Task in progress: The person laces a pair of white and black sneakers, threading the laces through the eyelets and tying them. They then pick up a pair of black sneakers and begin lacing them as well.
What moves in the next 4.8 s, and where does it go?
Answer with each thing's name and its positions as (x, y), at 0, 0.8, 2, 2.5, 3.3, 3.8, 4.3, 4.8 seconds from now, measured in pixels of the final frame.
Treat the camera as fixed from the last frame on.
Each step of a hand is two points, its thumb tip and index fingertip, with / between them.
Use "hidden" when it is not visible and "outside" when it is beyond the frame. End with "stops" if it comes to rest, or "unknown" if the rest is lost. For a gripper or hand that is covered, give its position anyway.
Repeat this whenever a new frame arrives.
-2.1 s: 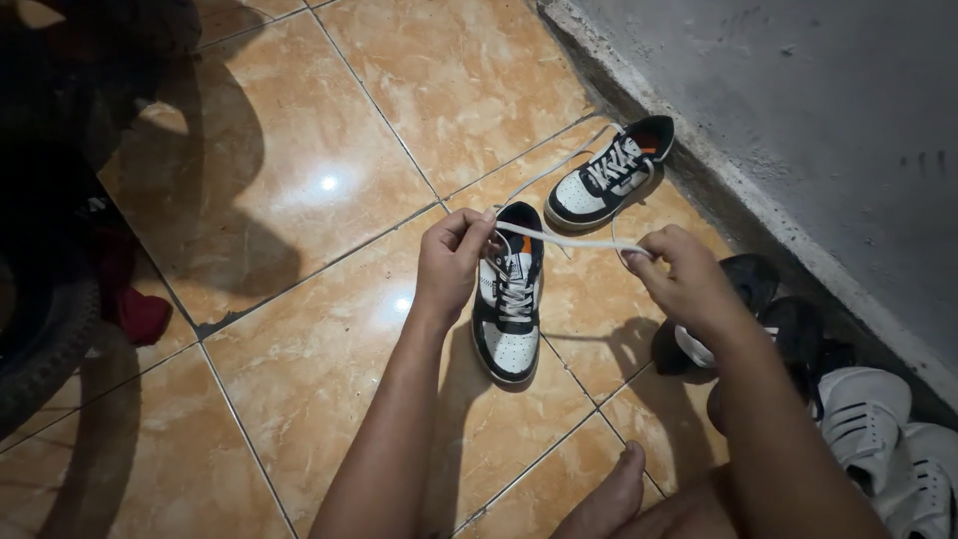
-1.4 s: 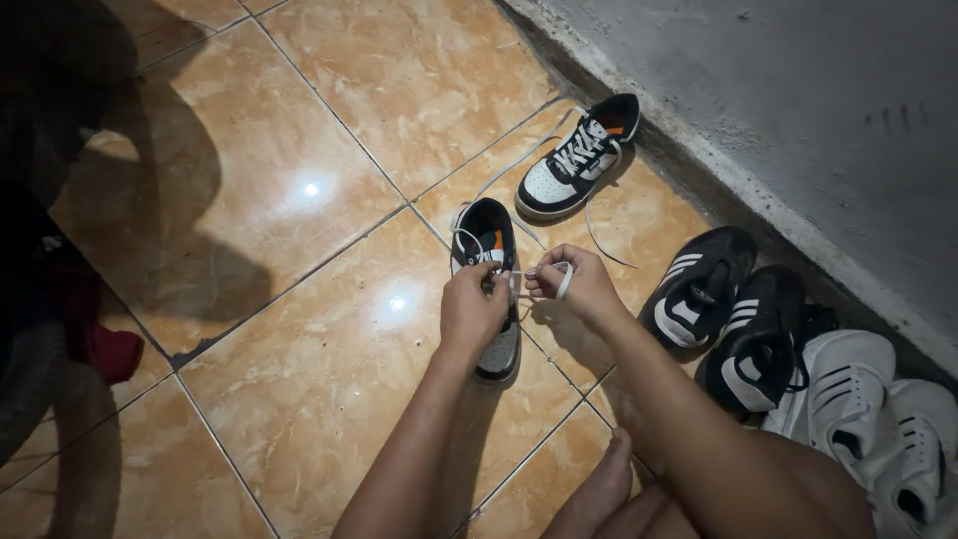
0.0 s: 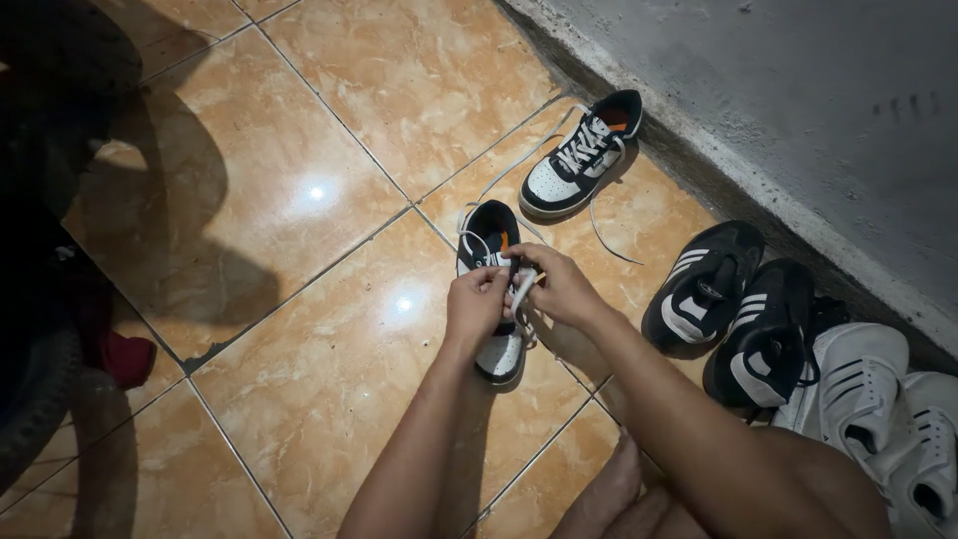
white shoelace: (518, 284) (443, 260) (471, 268) (475, 237) (492, 267) (484, 276) stops
left hand: (505, 270)/(513, 275) (221, 229)/(228, 226) (450, 245)/(432, 255) (408, 234)/(408, 253) (485, 271)/(463, 270) (468, 269)/(464, 269) (470, 272)/(464, 271) (465, 259)/(464, 267)
right hand: (526, 282)/(507, 252) (531, 273)/(513, 266) (507, 262)/(507, 256) (534, 217)/(540, 244) (505, 253)/(507, 262) (489, 267)/(496, 262) (486, 265)/(494, 263) (482, 273)/(485, 266)

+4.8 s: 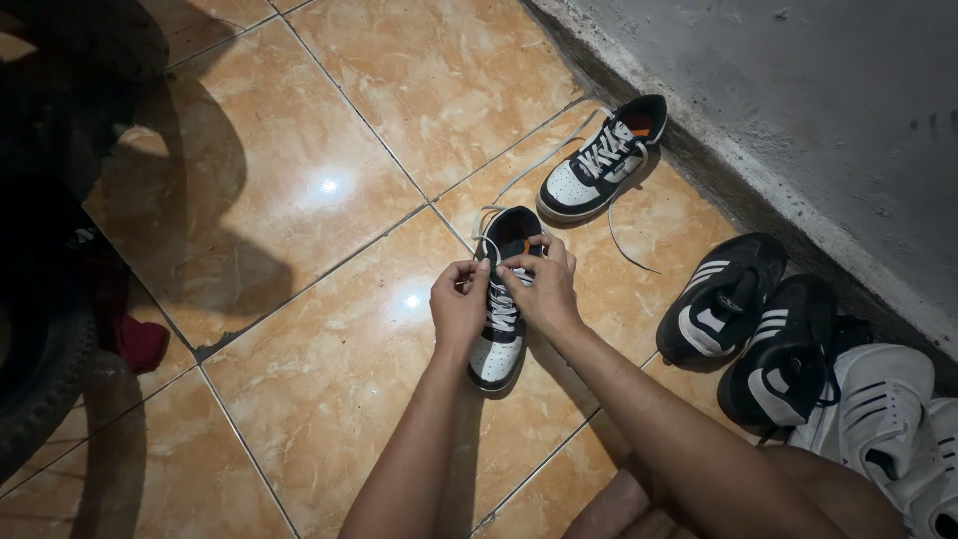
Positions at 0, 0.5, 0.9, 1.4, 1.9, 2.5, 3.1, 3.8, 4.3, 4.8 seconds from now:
white and black sneaker: (503, 302) (499, 308) (502, 305) (498, 311) (507, 310) (505, 297) (547, 306) (522, 300) stops
white shoelace: (501, 279) (498, 275) (448, 267) (501, 296) (516, 266) (526, 262) (572, 260) (512, 276) stops
left hand: (485, 261)/(483, 269) (404, 253)/(412, 253) (201, 280)/(222, 267) (485, 280)/(461, 235) (503, 294)/(480, 242) (480, 297)/(468, 267) (506, 274)/(484, 241) (489, 279)/(491, 285) (488, 284)/(495, 291) (494, 283)/(501, 287)
right hand: (501, 275)/(505, 269) (507, 288)/(517, 272) (544, 257)/(531, 253) (505, 270)/(512, 260) (549, 200)/(539, 212) (613, 149)/(595, 151) (611, 130)/(594, 133) (511, 280)/(516, 279) (516, 280)/(526, 279) (518, 283)/(527, 282)

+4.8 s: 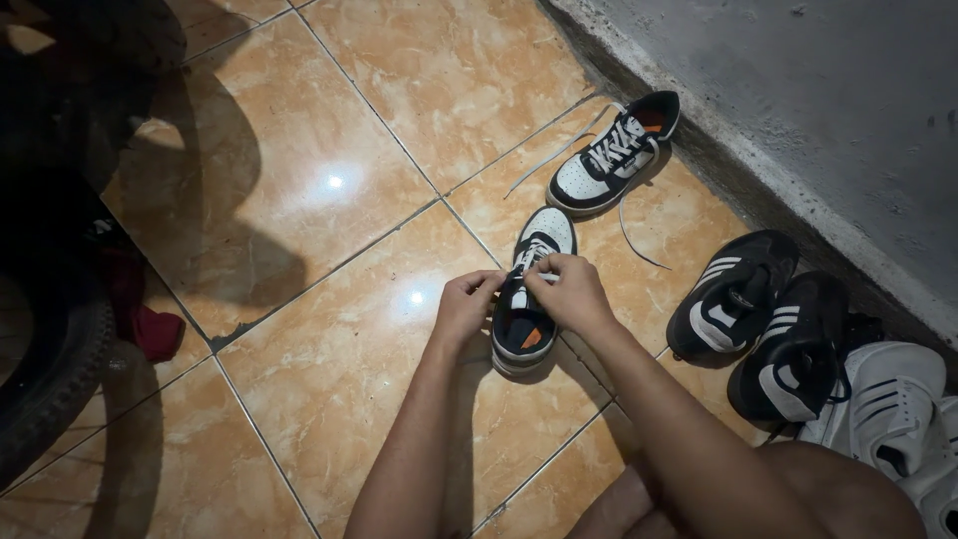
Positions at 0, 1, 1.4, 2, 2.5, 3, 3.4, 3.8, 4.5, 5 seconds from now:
white and black sneaker: (531, 292) (531, 295) (531, 295) (526, 291) (514, 299) (458, 294) (460, 286) (457, 272) (480, 237) (479, 244)
white and black sneaker: (614, 154) (614, 154) (614, 154) (614, 154) (614, 154) (614, 154) (614, 154) (602, 153) (541, 216) (539, 231)
white shoelace: (525, 266) (514, 272) (494, 275) (482, 230) stops
left hand: (502, 275)/(509, 279) (448, 258)/(455, 260) (285, 251)/(298, 256) (498, 291)/(470, 250) (472, 278)/(488, 263) (449, 264)/(442, 252) (469, 238)/(462, 235) (463, 227)/(458, 226) (501, 196)/(498, 196) (478, 200)/(474, 180)
right hand: (526, 275)/(535, 274) (526, 280)/(530, 281) (546, 251)/(555, 254) (536, 294)/(556, 273) (541, 307)/(539, 233) (465, 329)/(502, 312) (471, 316)/(502, 299) (628, 117)/(643, 102) (540, 212)/(538, 218) (543, 203)/(542, 199)

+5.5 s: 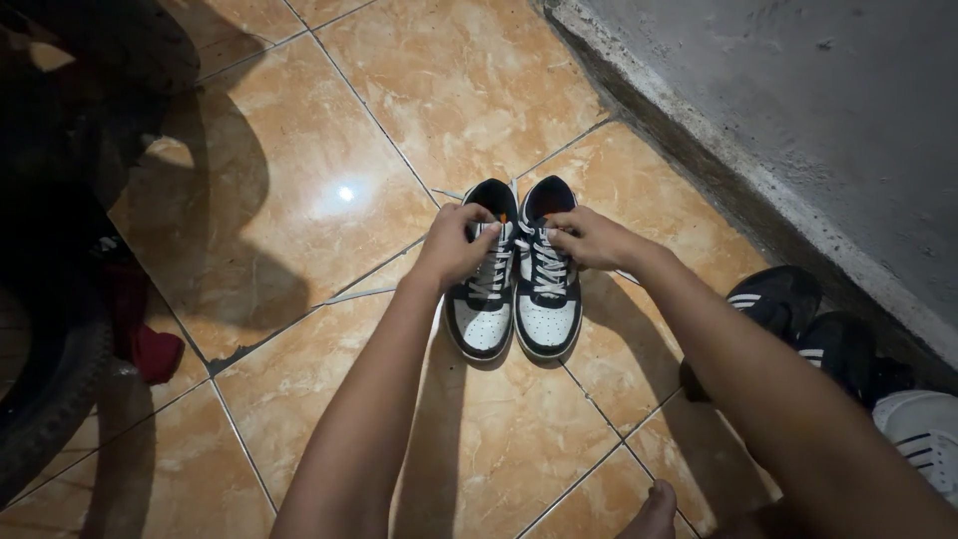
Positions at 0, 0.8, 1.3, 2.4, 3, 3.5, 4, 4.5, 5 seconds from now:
white and black sneaker: (484, 273) (486, 252) (486, 252) (565, 152) (581, 135) (587, 128) stops
white and black sneaker: (548, 271) (551, 251) (551, 251) (617, 181) (626, 171) (618, 180) stops
black sneaker with white stripes: (768, 307) (768, 307) (768, 307) (768, 307) (768, 307) (768, 307) (742, 323) (737, 313) (605, 300)
black sneaker with white stripes: (831, 356) (831, 356) (831, 356) (831, 356) (831, 356) (831, 356) (819, 384) (815, 363) (668, 337)
left hand: (496, 223)/(486, 213) (472, 278)/(462, 269) (360, 315)/(412, 299) (538, 211)/(531, 176) (549, 193)/(540, 160) (607, 215)/(587, 173) (725, 309)/(705, 259) (692, 323)/(715, 269) (562, 312)/(579, 259)
right hand: (552, 236)/(545, 230) (581, 276)/(581, 259) (647, 292)/(600, 282) (556, 246)/(622, 198) (558, 234)/(630, 191) (623, 222)/(663, 198) (770, 299)/(834, 276) (777, 349)/(807, 319) (643, 307)/(668, 281)

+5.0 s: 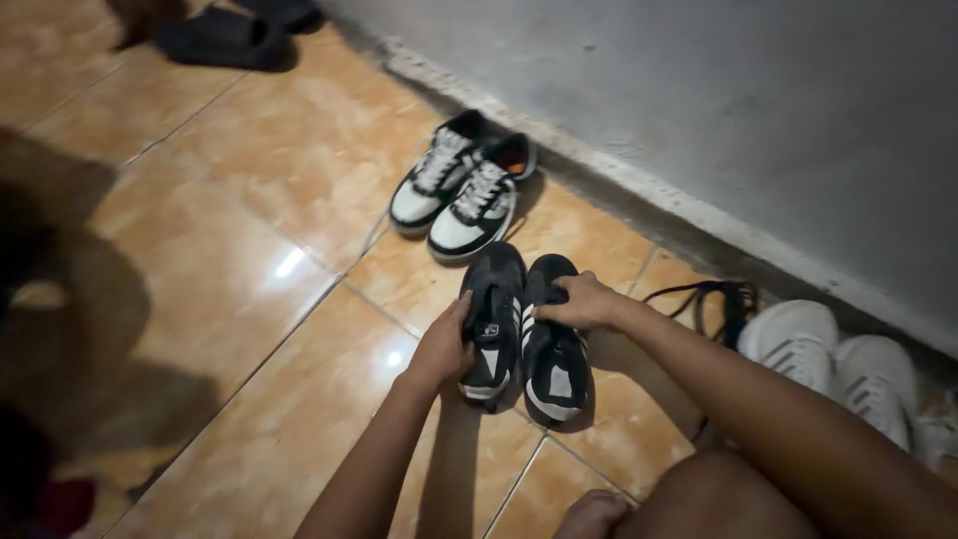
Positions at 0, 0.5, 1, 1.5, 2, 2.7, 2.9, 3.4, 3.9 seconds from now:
black sneaker with white stripes: (491, 322) (400, 365) (371, 357) (345, 350) (349, 332) (335, 328) stops
black sneaker with white stripes: (554, 338) (466, 390) (399, 420) (355, 416) (300, 375) (278, 367) stops
black shoelace: (718, 307) (718, 307) (718, 307) (718, 307) (718, 307) (718, 307) (718, 307) (684, 325) (684, 351)
black shoelace: (730, 317) (730, 317) (730, 317) (730, 317) (730, 317) (730, 317) (730, 317) (687, 363) (687, 385)
left hand: (466, 342)/(467, 289) (369, 383)/(386, 329) (350, 393)/(276, 395) (317, 409)/(298, 445) (346, 398)/(288, 383) (391, 356)/(358, 330) (479, 315)/(462, 282) (652, 307)/(641, 272) (676, 329)/(664, 313)
right hand: (537, 315)/(558, 282) (489, 385)/(487, 324) (438, 386)/(471, 360) (412, 357)/(394, 306) (389, 388)/(405, 336) (462, 320)/(477, 290) (550, 270)/(565, 248) (696, 299)/(718, 267) (700, 329)/(702, 305)

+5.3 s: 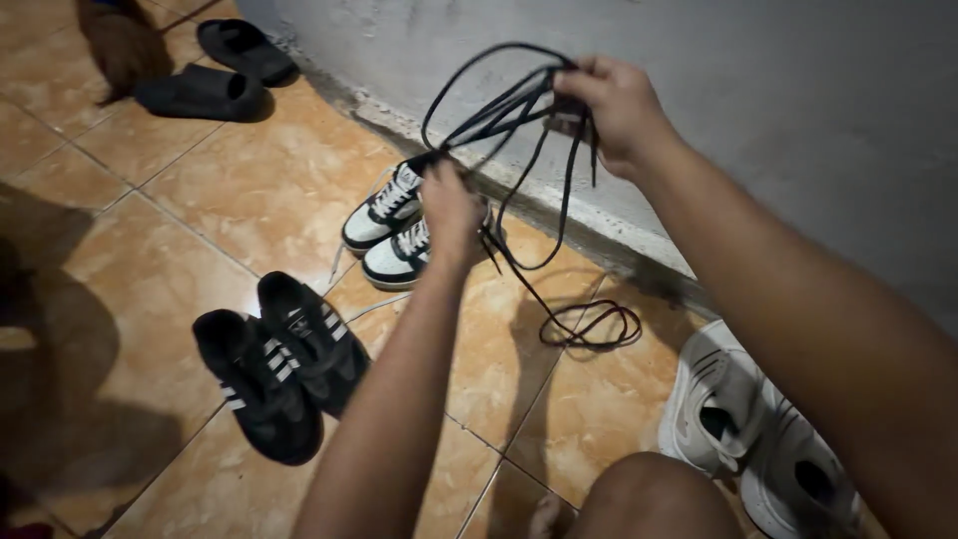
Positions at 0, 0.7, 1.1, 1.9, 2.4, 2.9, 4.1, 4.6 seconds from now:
black sneaker with white stripes: (256, 386) (256, 386) (256, 386) (256, 386) (256, 386) (256, 386) (256, 386) (269, 371)
black shoelace: (501, 112) (375, 251) (312, 258) (222, 341) (239, 294) (292, 459) (390, 452) (389, 459)
black shoelace: (576, 311) (432, 332) stops
left hand: (446, 155)/(465, 171) (365, 289)/(312, 267) (265, 283)/(272, 280) outside/(59, 524) (3, 527)/(40, 503) (157, 423)/(156, 383) (294, 413)/(309, 414) (295, 392)/(246, 386)
right hand: (558, 76)/(557, 74) (433, 252)/(434, 247) (396, 231)/(390, 217) (394, 171)/(402, 192) (447, 100)/(437, 90) (335, 271)/(312, 262) (400, 250)/(388, 261) (335, 369)/(356, 334)

